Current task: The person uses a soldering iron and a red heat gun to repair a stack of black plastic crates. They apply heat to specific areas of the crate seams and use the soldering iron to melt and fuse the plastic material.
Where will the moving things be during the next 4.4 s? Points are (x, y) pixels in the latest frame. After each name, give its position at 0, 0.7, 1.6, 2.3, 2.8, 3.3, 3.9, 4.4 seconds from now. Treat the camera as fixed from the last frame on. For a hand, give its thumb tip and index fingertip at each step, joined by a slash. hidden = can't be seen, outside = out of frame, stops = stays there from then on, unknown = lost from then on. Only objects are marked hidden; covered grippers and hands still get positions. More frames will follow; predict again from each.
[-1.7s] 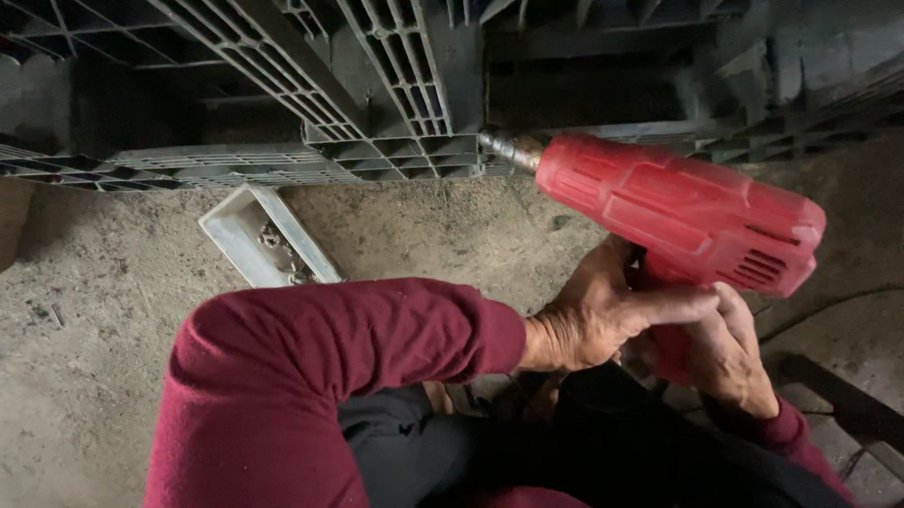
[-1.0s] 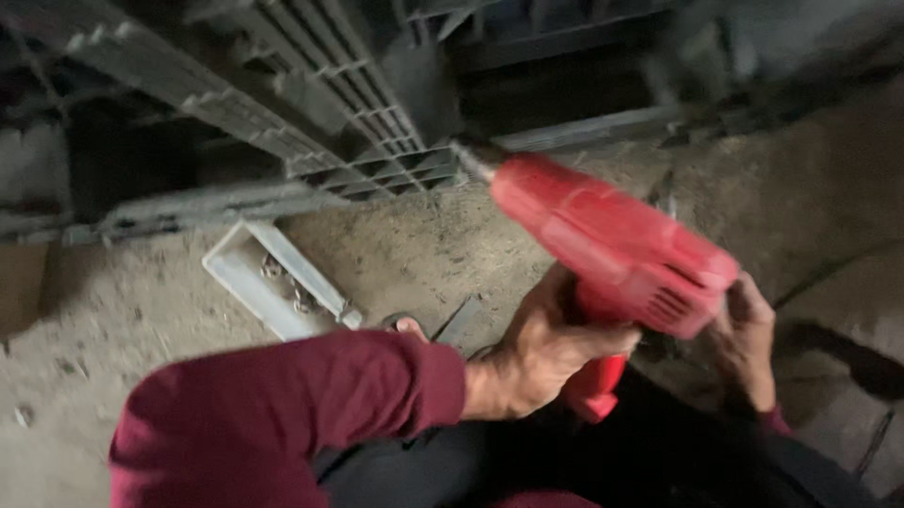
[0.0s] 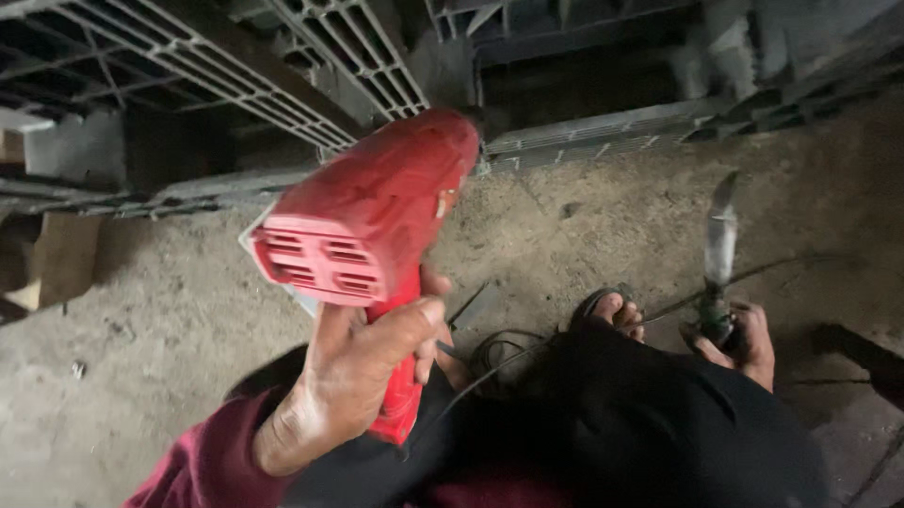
red heat gun: (374, 219) (397, 221) (387, 244) (383, 258) (380, 261) (382, 260) (382, 256) (382, 264)
green-handled soldering iron: (716, 282) (610, 171) (610, 159) (625, 171) (611, 143) (602, 143) (615, 151) (632, 169)
left hand: (430, 310)/(432, 275) (461, 313)/(450, 275) (460, 330)/(447, 288) (460, 344)/(450, 298) (453, 346)/(452, 304) (452, 345)/(456, 300) (456, 347)/(444, 298) (448, 360)/(437, 304)
right hand: (697, 335)/(722, 314) (617, 256)/(595, 211) (610, 239)/(594, 175) (623, 257)/(611, 193) (614, 237)/(594, 164) (603, 234)/(587, 160) (620, 237)/(599, 180) (632, 257)/(604, 207)

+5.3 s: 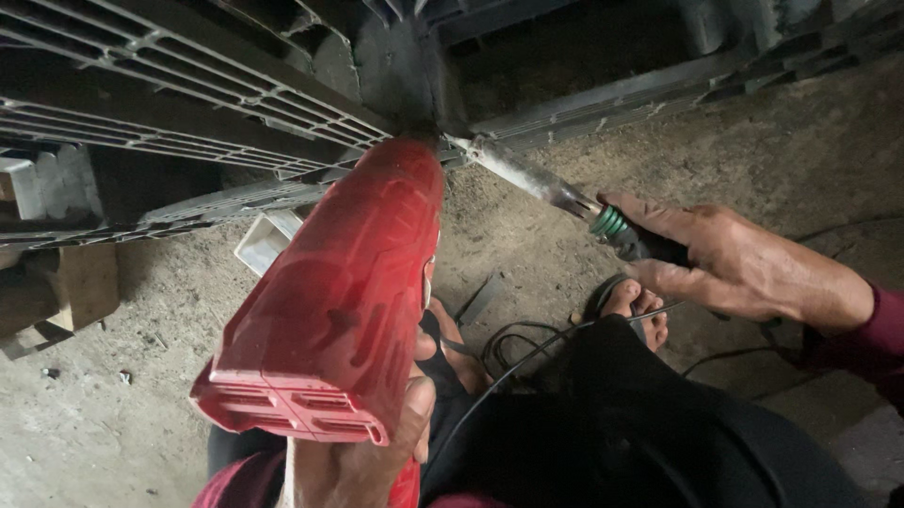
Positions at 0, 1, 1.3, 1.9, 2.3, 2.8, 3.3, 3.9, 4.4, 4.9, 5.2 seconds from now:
red heat gun: (342, 299) (330, 298) (331, 300) (334, 301) (330, 303) (326, 308) (342, 322) (341, 330) (333, 314) (339, 276) (390, 228)
green-handled soldering iron: (593, 214) (567, 151) (568, 147) (570, 144) (582, 165) (579, 201) (578, 225) (605, 195) (583, 140) (602, 204) (615, 263)
left hand: (415, 399)/(383, 316) (416, 386)/(388, 320) (418, 388)/(396, 327) (415, 390)/(399, 332) (406, 384)/(394, 330) (411, 390)/(401, 341) (408, 385)/(400, 340) (405, 378)/(400, 336) (403, 376)/(400, 338) (407, 356)/(407, 319) (456, 343)/(470, 305)
right hand: (633, 272)/(609, 194) (601, 223)/(579, 137) (596, 219)/(577, 131) (615, 192)/(603, 178) (623, 221)/(595, 174) (628, 264)/(611, 229) (606, 287)/(593, 208) (654, 267)/(630, 187) (617, 210)/(600, 132) (638, 264)/(618, 194) (638, 315)/(630, 252)

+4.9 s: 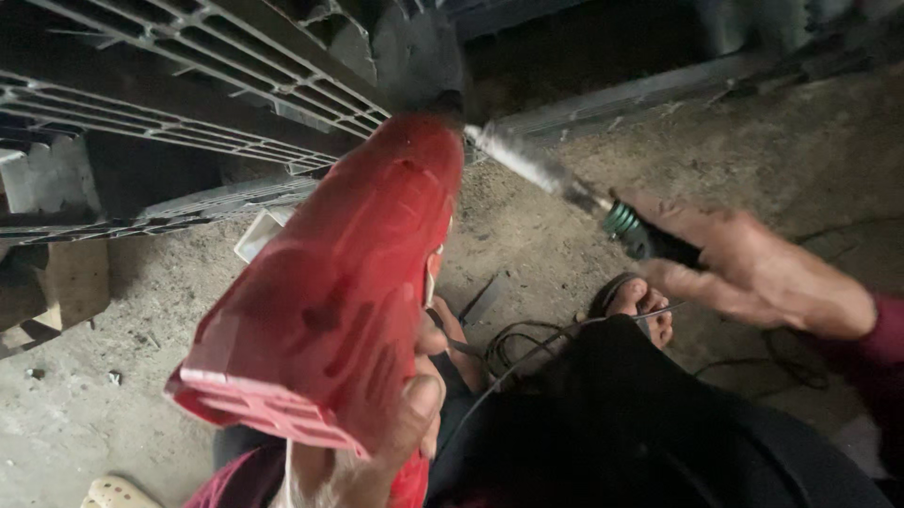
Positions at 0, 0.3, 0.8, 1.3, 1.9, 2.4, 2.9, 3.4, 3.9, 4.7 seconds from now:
red heat gun: (342, 286) (395, 238) (593, 92) (594, 79) (615, 55) (609, 58) (604, 74) (616, 93) (609, 95) (604, 101)
green-handled soldering iron: (607, 210) (620, 269) (699, 269) (727, 225) (737, 219) (736, 220) (731, 218) (736, 220) (731, 218) (669, 242)
left hand: (412, 368)/(411, 329) (463, 355)/(476, 315) (605, 192)/(623, 142) (606, 181)/(627, 131) (624, 172)/(645, 116) (618, 173)/(642, 122) (614, 189)/(641, 140) (622, 210)/(646, 155) (614, 205)/(632, 155) (624, 211)/(635, 166)
right hand: (644, 271)/(623, 200) (644, 322)/(635, 258) (677, 302)/(689, 278) (699, 251)/(713, 232) (706, 249)/(718, 232) (703, 249)/(714, 233) (700, 247)/(714, 228) (706, 249)/(719, 230) (700, 244)/(719, 223) (652, 284)/(679, 250)

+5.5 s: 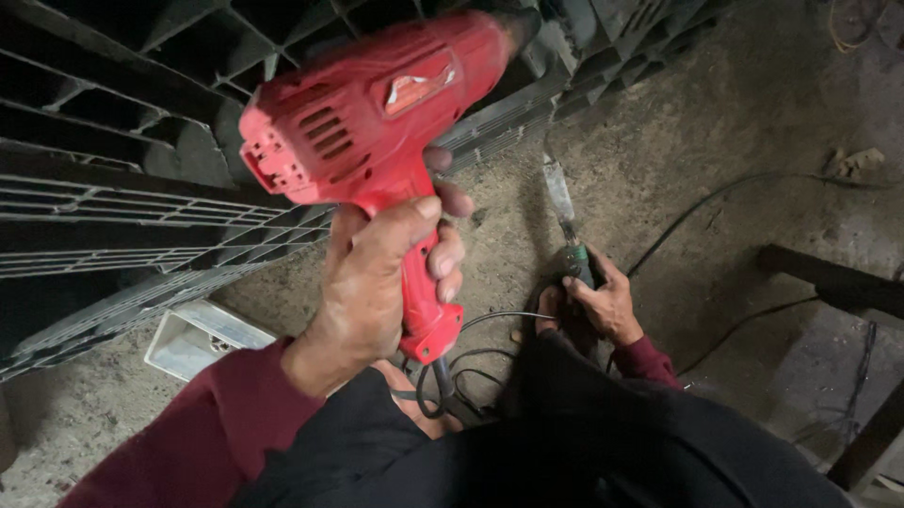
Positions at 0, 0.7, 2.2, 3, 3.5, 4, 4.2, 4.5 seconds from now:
red heat gun: (376, 121) (380, 109) (372, 106) (384, 105) (384, 118) (390, 116) stops
left hand: (423, 206)/(435, 157) (429, 198)/(445, 148) (425, 190)/(436, 147) (433, 192)/(449, 145) (435, 209)/(448, 158) (439, 209)/(454, 160) (442, 210)/(456, 160) (443, 215)/(459, 164)

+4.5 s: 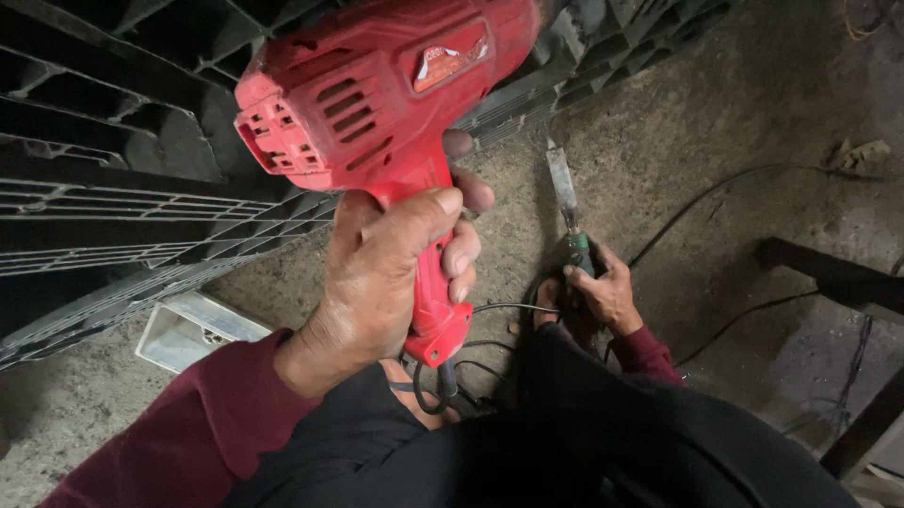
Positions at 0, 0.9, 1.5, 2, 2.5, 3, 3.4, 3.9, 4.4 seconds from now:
red heat gun: (390, 99) (400, 138) (413, 148) (413, 146) (395, 135) (389, 107) (385, 95) stops
left hand: (442, 201)/(459, 146) (455, 239)/(464, 182) (463, 248)/(472, 189) (463, 247)/(476, 190) (453, 241)/(463, 182) (448, 211)/(456, 152) (444, 195)/(449, 140) (444, 191)/(454, 135) (444, 189)/(457, 136)

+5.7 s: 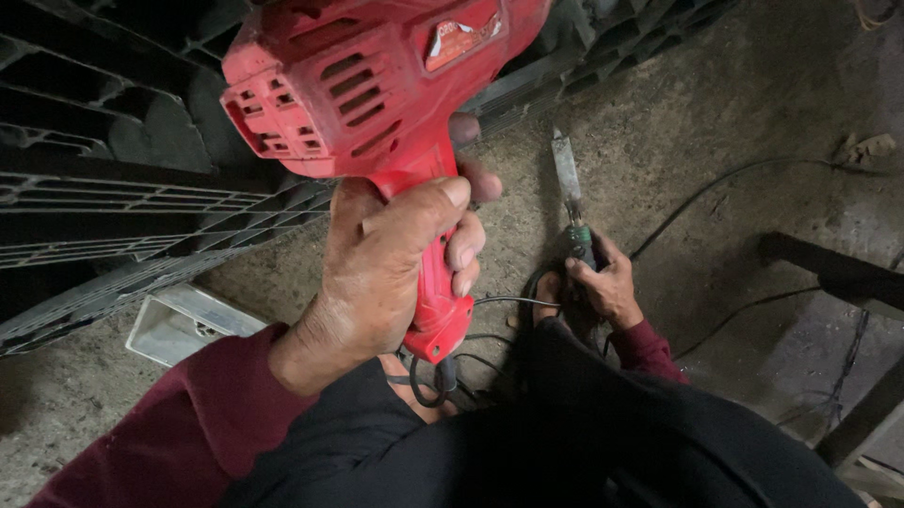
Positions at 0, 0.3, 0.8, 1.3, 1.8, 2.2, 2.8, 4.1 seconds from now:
red heat gun: (395, 78) (396, 78) (403, 86) (407, 99) (413, 129) (414, 134) (415, 134) (385, 96)
green-handled soldering iron: (576, 220) (576, 220) (578, 220) (578, 220) (578, 219) (578, 220) (577, 219) (609, 236)
left hand: (451, 188)/(462, 124) (453, 188)/(462, 125) (459, 200)/(468, 134) (464, 210)/(473, 143) (468, 237)/(475, 175) (469, 240)/(476, 176) (467, 240)/(478, 180) (446, 205)/(449, 139)
right hand: (570, 260)/(581, 228) (570, 260)/(582, 227) (570, 260)/(581, 227) (571, 261)/(582, 227) (571, 260)/(581, 226) (571, 261)/(581, 226) (571, 261)/(581, 227) (593, 282)/(619, 231)

